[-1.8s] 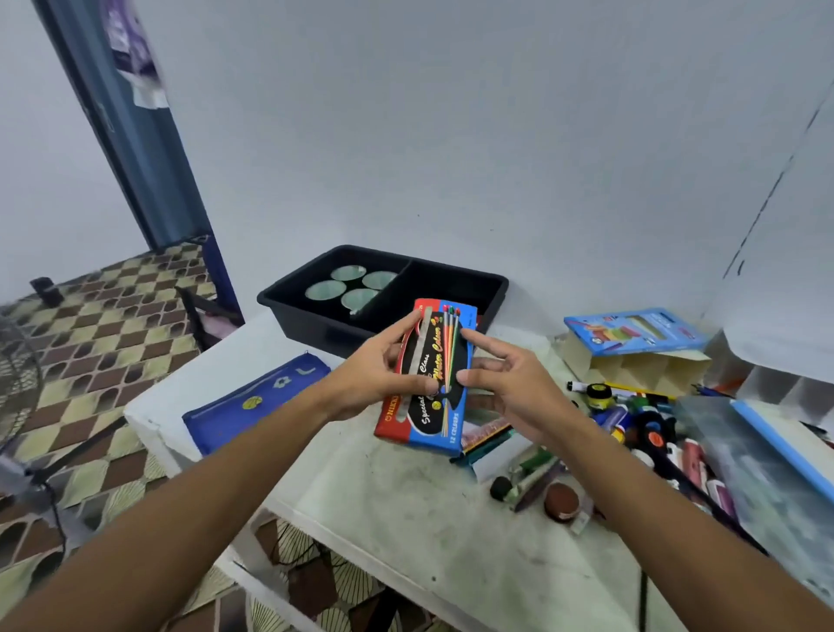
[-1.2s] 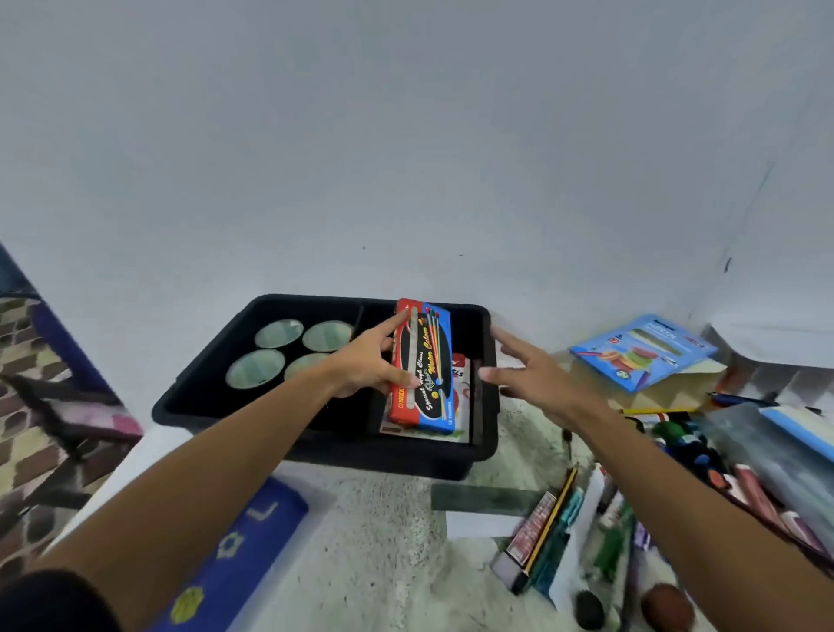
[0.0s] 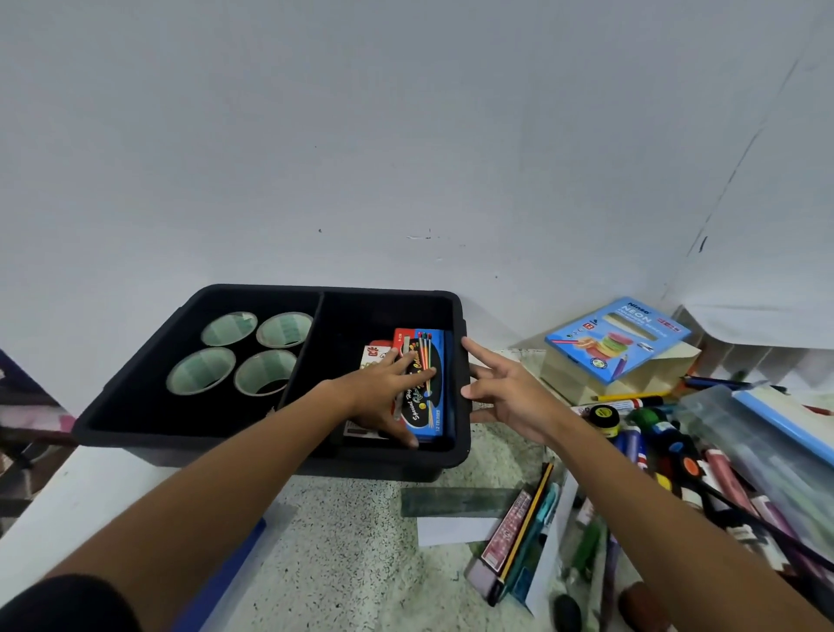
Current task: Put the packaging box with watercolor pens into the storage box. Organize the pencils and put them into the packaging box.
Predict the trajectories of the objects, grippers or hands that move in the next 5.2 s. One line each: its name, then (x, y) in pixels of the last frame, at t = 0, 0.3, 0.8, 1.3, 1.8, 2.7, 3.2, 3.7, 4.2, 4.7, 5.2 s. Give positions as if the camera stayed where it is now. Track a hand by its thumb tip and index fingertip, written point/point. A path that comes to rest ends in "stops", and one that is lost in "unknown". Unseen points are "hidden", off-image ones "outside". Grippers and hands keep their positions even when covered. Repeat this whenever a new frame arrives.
flat white and blue pencil packaging box: (795, 420) (795, 420) (795, 420) (832, 453) (790, 443) (583, 497) outside outside stops
translucent plastic case: (769, 456) (769, 456) (769, 456) (769, 456) (769, 456) (769, 456) (769, 456) (769, 456) (769, 456) (787, 475) (782, 467)
left hand: (415, 441)/(432, 364) (417, 441)/(433, 364) (531, 345)/(534, 308) (812, 460)/(809, 395) (822, 452)/(789, 385) (634, 620)/(612, 466) outside outside outside/(505, 610) outside/(795, 546) (809, 550)/(752, 511)
right hand: (462, 394)/(458, 340) (463, 393)/(460, 340) (569, 401)/(557, 367) outside outside (716, 629)/(649, 487) outside outside outside outside outside/(827, 492)

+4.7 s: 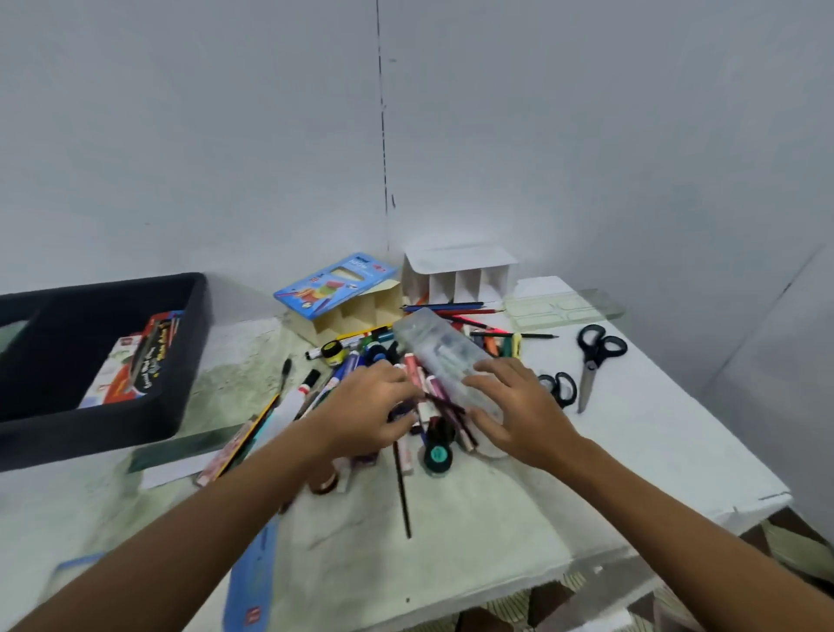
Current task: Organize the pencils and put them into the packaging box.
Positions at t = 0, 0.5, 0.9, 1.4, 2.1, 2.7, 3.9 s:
translucent plastic case: (450, 358) (448, 353) (454, 344) (663, 383) stops
bunch of black pencils: hidden hidden hidden hidden (456, 417) (416, 309) (444, 287)
left hand: (417, 413)/(418, 399) (431, 400)/(425, 390) (432, 401)/(423, 392) (442, 406)/(434, 385) (437, 402)/(444, 397) (409, 335)/(410, 324) (465, 320)/(451, 303)
right hand: (468, 404)/(468, 381) (449, 393)/(463, 362) (458, 376)/(467, 345) (623, 398)/(660, 382) (561, 368)/(573, 353) (499, 346)/(502, 351) (503, 321)/(508, 327)

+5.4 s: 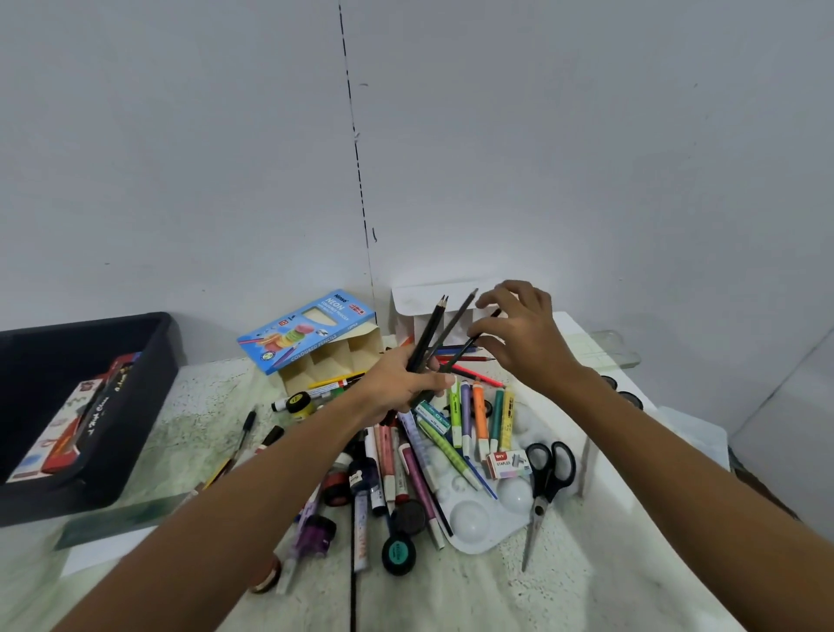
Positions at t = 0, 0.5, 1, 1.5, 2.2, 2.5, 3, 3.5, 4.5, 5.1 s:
bunch of black pencils: (434, 341) (442, 360) (464, 341) (389, 368) (39, 581) outside outside outside outside outside
left hand: (454, 377)/(433, 372) (451, 383)/(449, 394) (386, 346)/(427, 368) (316, 363)/(362, 370) outside outside outside outside outside outside
right hand: (481, 339)/(476, 333) (439, 339)/(432, 356) (470, 316)/(457, 313) (379, 353)/(369, 346) (79, 518)/(71, 535) outside outside outside outside outside/(117, 631)

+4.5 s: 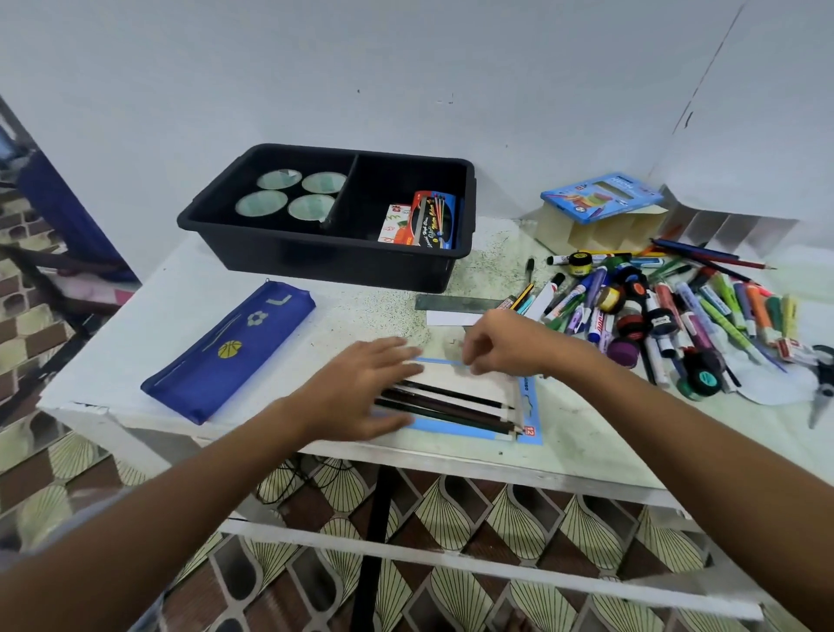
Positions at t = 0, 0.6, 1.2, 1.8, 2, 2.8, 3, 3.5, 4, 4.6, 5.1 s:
bunch of black pencils: (443, 405) (448, 398) (443, 382) (432, 370) (436, 370) (460, 374) (430, 366) (430, 366) (430, 366) hidden hidden
bunch of red and blue pencils: (706, 255) (706, 255) (706, 255) (706, 255) (706, 255) (706, 255) (706, 255) (706, 255) (706, 255) (711, 256) (757, 240)
left hand: (417, 416)/(419, 366) (453, 430)/(452, 386) (424, 390)/(421, 350) (399, 369)/(403, 353) (424, 378)/(416, 343) (485, 366)/(485, 334) (566, 363)/(572, 334) (666, 348)/(661, 306) (696, 311)/(671, 295) (741, 290)/(712, 287) (762, 242)/(763, 219)
right hand: (470, 368)/(465, 367) (507, 372)/(499, 360) (465, 388)/(458, 346) (467, 373)/(468, 360) (459, 367)/(464, 346) (509, 356)/(504, 336) (613, 350)/(599, 343) (682, 327)/(670, 300) (763, 312)/(742, 303) (789, 263)/(779, 259) (813, 221)/(814, 224)

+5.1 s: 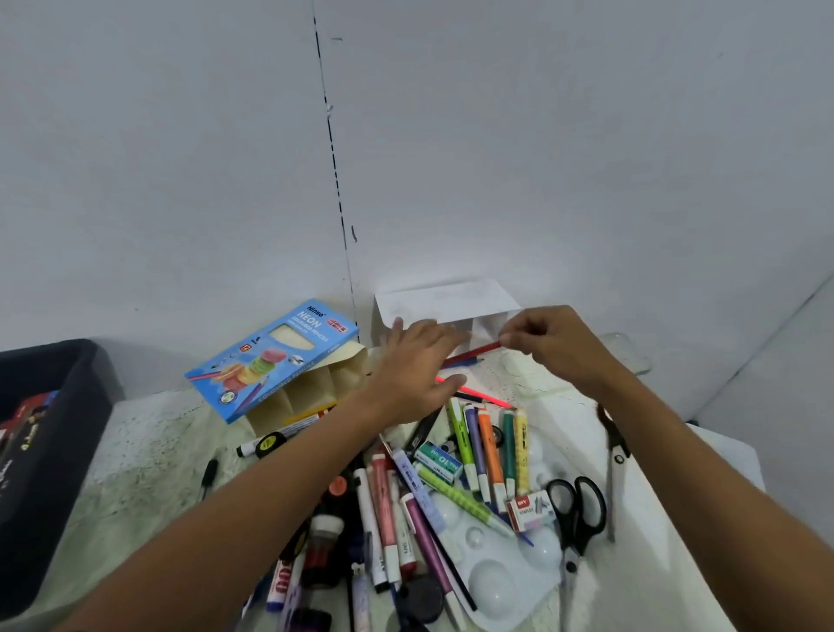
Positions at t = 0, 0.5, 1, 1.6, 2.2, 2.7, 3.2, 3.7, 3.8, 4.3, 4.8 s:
bunch of red and blue pencils: (469, 354) (421, 332) (430, 340) (377, 345) (432, 360) (392, 345) (428, 348) (469, 361) (479, 372) (420, 407) (262, 496)
left hand: (463, 371)/(464, 334) (418, 364)/(419, 357) (423, 353)/(415, 369) (376, 371)/(383, 383) (438, 364)/(450, 371) (409, 363)/(405, 368) (464, 388)/(432, 376) (473, 408)/(473, 412) (482, 428)/(472, 439) (279, 443)/(368, 426) outside
right hand: (501, 337)/(502, 342) (474, 395)/(477, 406) (489, 328)/(482, 334) (450, 372)/(454, 367) (487, 349)/(478, 339) (485, 392)/(482, 390) (481, 347)/(481, 342) (468, 355)/(448, 367) (459, 357)/(439, 362) (411, 397)/(397, 387) (189, 506)/(156, 506)

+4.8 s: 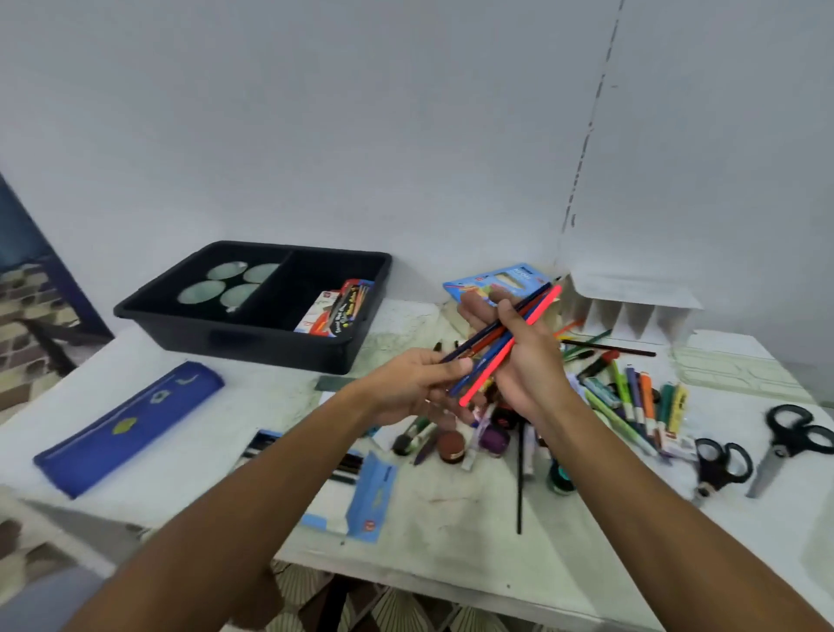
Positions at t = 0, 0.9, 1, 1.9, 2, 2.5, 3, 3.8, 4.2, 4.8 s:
bunch of red and blue pencils: (502, 339) (273, 438) (266, 452) (263, 471) (263, 476) (284, 453) (293, 445) (299, 495) (304, 504) (303, 503)
left hand: (475, 366)/(480, 382) (235, 459)/(228, 480) (225, 468)/(214, 487) (220, 468)/(217, 485) (217, 466)/(215, 483) (204, 452)/(242, 426) (244, 468)/(243, 442) (233, 468)/(228, 445) (263, 482)/(275, 447) (270, 488)/(292, 443)
right hand: (497, 304)/(486, 296) (353, 333)/(335, 362) (296, 365)/(305, 374) (250, 481)/(249, 496) (239, 469)/(244, 494) (283, 462)/(273, 471) (286, 452)/(280, 457) (302, 480)/(301, 480) (303, 487)/(307, 444) (304, 501)/(314, 443)

